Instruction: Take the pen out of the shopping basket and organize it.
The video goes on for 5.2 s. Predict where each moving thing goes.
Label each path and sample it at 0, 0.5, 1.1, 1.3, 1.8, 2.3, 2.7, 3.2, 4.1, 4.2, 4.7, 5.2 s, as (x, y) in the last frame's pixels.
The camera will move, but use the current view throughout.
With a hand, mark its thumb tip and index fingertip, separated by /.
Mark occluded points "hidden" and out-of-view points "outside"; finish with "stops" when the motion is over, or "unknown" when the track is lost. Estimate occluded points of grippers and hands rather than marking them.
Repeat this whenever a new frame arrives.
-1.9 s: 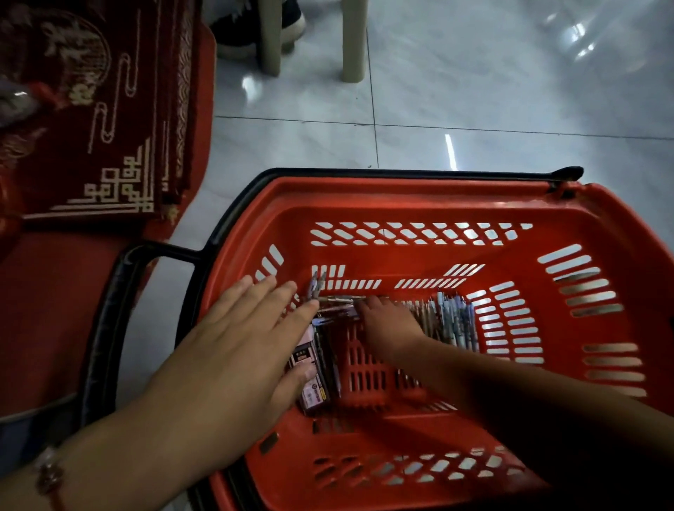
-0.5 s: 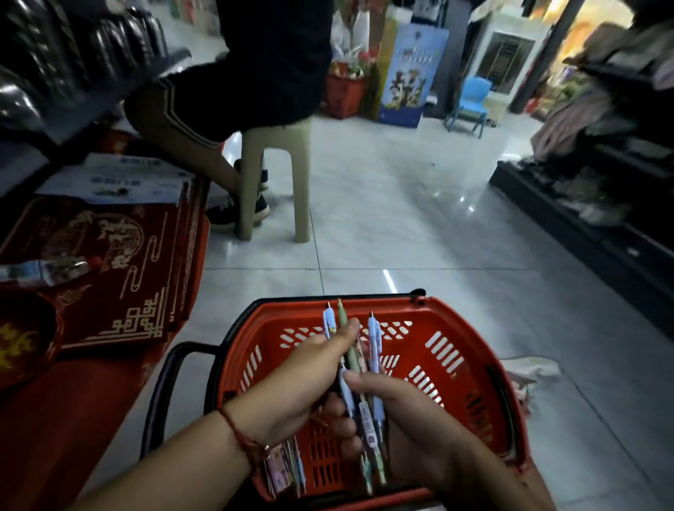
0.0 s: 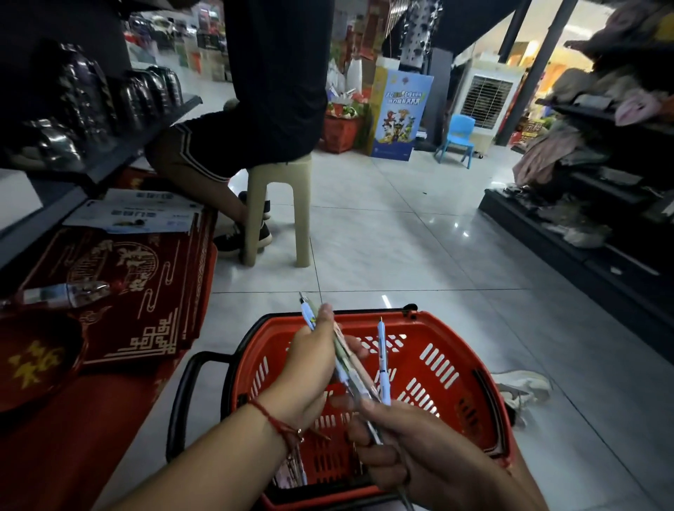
pale blue-gray pen: (384, 388) (395, 422) (426, 380) (449, 350) (391, 380) (375, 399) hidden hidden hidden hidden hidden hidden
green pen with gold tip: (339, 353) (319, 398) (334, 396) (340, 357) (320, 350) (321, 357) (302, 358) (316, 364) (428, 373) (423, 380) (416, 392) (398, 392)
pale pink pen: (356, 363) (325, 382) (348, 375) hidden hidden hidden hidden (296, 402) (307, 405) (307, 407) hidden hidden
light blue pen: (327, 348) (313, 337) (344, 360) (337, 357) (312, 355) (311, 363) (292, 365) (294, 392) (305, 400) (306, 397) (346, 377) (343, 364)
pale green pen: (338, 426) (320, 426) (306, 452) (284, 443) (267, 434) (271, 440) (257, 438) (266, 436) (270, 457) (272, 456) hidden hidden
left hand: (329, 304)/(356, 341) (356, 328)/(345, 343) (376, 364)/(370, 368) (363, 359)/(352, 365) (329, 347)/(323, 364) (326, 354)/(319, 375) (306, 355)/(307, 371) (324, 352)/(324, 373) (343, 368)/(340, 385) (343, 368)/(341, 381) (356, 392)/(363, 347) (351, 377)/(363, 331)
right hand: (349, 399)/(332, 414) (382, 393)/(358, 378) (418, 366)/(398, 352) (429, 359)/(410, 362) (395, 375)/(383, 368) (377, 406)/(378, 406) (364, 428)/(367, 425) (330, 366)/(327, 379) (443, 387)/(437, 388) (446, 386)/(441, 387) (421, 360)/(416, 354) (388, 374)/(387, 366)

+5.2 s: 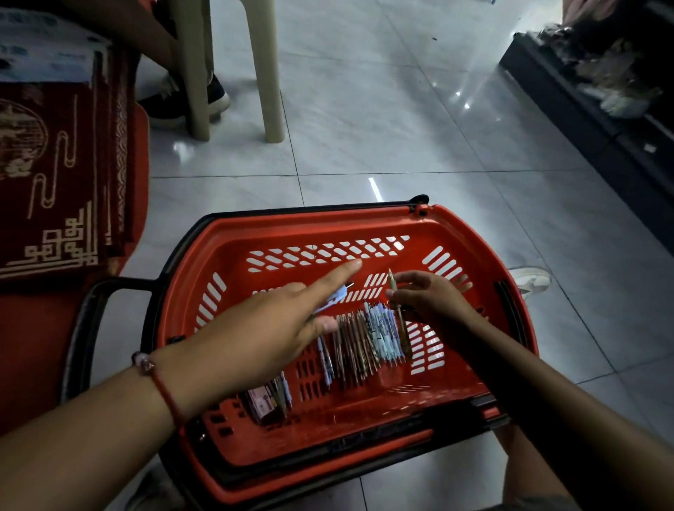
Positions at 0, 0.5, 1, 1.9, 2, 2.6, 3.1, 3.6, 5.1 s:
green pen with gold tip: (400, 314) (382, 321) hidden hidden hidden hidden hidden hidden hidden
pale pink pen: hidden hidden hidden (361, 323) (400, 299) (396, 304) (398, 305) (371, 320) hidden
light blue pen: (329, 300) (334, 290) (297, 283) (311, 281) (304, 278) (332, 298) (329, 286) (290, 297) (296, 277)
left hand: (342, 317)/(362, 250) (331, 322)/(356, 254) (293, 305)/(305, 245) (336, 290)/(338, 269) (329, 288)/(325, 266) (332, 315)/(348, 264) (312, 295)/(355, 246) (280, 302)/(310, 269) (308, 286)/(325, 256)
right hand: (389, 292)/(387, 281) (382, 308)/(381, 307) (362, 322)/(364, 322) (414, 285)/(395, 294) (435, 302)/(423, 308) (423, 339)/(410, 342) (410, 332)/(411, 339) (382, 336)/(386, 340) (308, 264)/(299, 271)

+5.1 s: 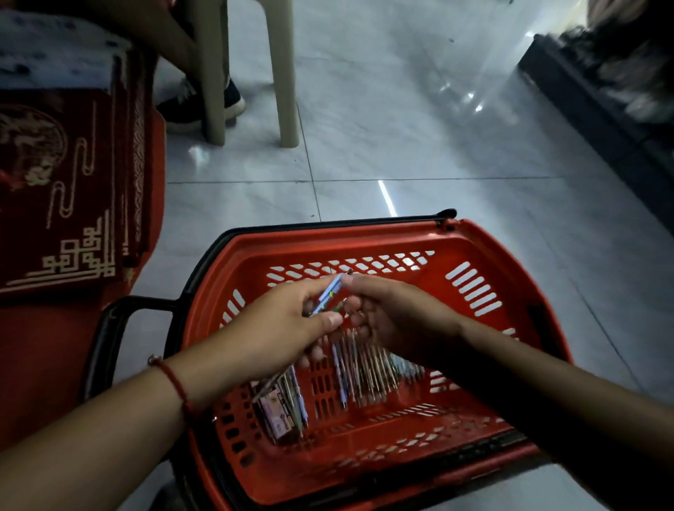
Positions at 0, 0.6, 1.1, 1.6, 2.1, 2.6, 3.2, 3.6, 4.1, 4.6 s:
light blue pen: (326, 297) (454, 298) (436, 333) (422, 342) (410, 333) stops
pale green pen: hidden (349, 344) (323, 333) (323, 327) (332, 307) (378, 358) (401, 348) hidden hidden hidden
left hand: (341, 310)/(360, 275) (360, 346)/(374, 303) (323, 331)/(348, 298) (326, 327)/(345, 299) (340, 309)/(343, 310) (378, 336)/(371, 305) (305, 417)/(309, 351) (282, 401)/(283, 365) stops
right hand: (340, 283)/(330, 290) (491, 302)/(489, 308) (449, 308)/(453, 320) (407, 317)/(411, 322) (359, 348)/(348, 348) (383, 386)/(384, 387) (404, 364)/(416, 369) (373, 365)/(376, 363) (333, 376)/(339, 382) (336, 372)/(332, 354)

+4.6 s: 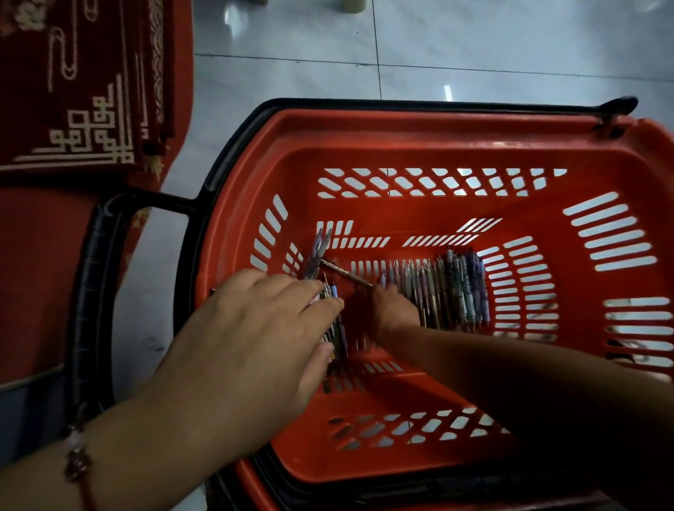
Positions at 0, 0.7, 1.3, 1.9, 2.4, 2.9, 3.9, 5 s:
periwinkle blue pen: (382, 284) (369, 285) (359, 285) (649, 398) hidden outside (584, 292) hidden
light blue patterned pen: (339, 319) hidden hidden hidden hidden hidden (538, 385) outside
light green metallic pen: hidden hidden hidden (578, 257) hidden outside (520, 310) (618, 265)
left hand: (326, 350)/(325, 308) (333, 343)/(329, 311) (342, 341)/(342, 304) (617, 126)/(640, 211) unknown
right hand: (379, 310)/(376, 290) (344, 308)/(345, 290) (357, 306)/(359, 309) (588, 462)/(528, 470) unknown

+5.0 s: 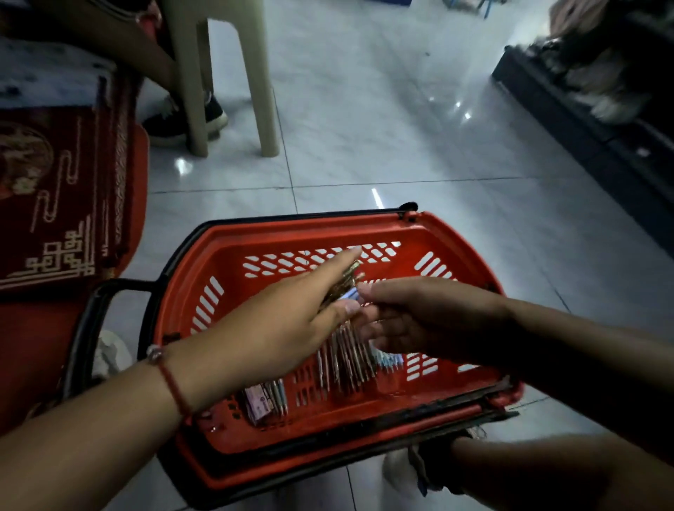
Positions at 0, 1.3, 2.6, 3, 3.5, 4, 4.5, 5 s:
light blue patterned pen: (348, 296) (417, 303) hidden hidden hidden hidden hidden hidden
rose-gold pen: hidden hidden hidden (409, 287) (445, 191) (408, 315) (365, 335) hidden
light green metallic pen: (345, 276) (396, 336) (345, 297) (381, 271) (374, 159) (313, 297) (261, 320) (247, 311)
left hand: (363, 302)/(367, 235) (376, 349)/(397, 297) (363, 309)/(370, 249) (391, 271)/(404, 213) (377, 167)/(391, 95) (315, 294)/(332, 249) (266, 312)/(284, 276) (258, 302)/(271, 275)
right hand: (354, 293)/(347, 307) (423, 254)/(421, 262) (365, 296)/(356, 311) (449, 252)/(436, 266) (487, 209)/(483, 206) (415, 337)/(401, 338) (368, 359)/(370, 352) (339, 356)/(349, 354)

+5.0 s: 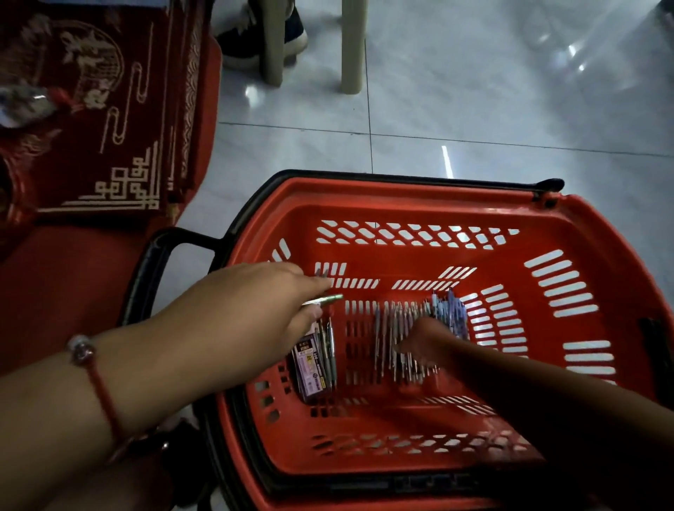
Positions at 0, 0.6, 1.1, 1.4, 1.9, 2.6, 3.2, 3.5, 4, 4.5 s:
light green metallic pen: (321, 301) (442, 326) (556, 292) (511, 330) (435, 323) hidden hidden hidden hidden hidden
small bunch of metallic pens: (327, 353) (327, 353) (327, 353) (327, 353) (327, 353) (327, 353) (327, 353) (339, 339) (343, 323) (329, 279)
left hand: (338, 293)/(354, 259) (494, 349)/(528, 287) (503, 436)/(519, 302) (489, 466)/(485, 291) (352, 384)/(354, 283) (278, 354)/(284, 316) (274, 349)/(285, 315) (278, 350)/(288, 315) (280, 349)/(292, 317) (280, 338)/(292, 305)
right hand: (397, 346)/(409, 347) (478, 317)/(460, 314) (601, 328)/(563, 308) (521, 366)/(510, 369) (446, 347)/(450, 354) (334, 339)/(343, 344) (337, 356)/(335, 352) (345, 344)/(342, 339) (340, 328)/(338, 332) (317, 284)/(313, 284)

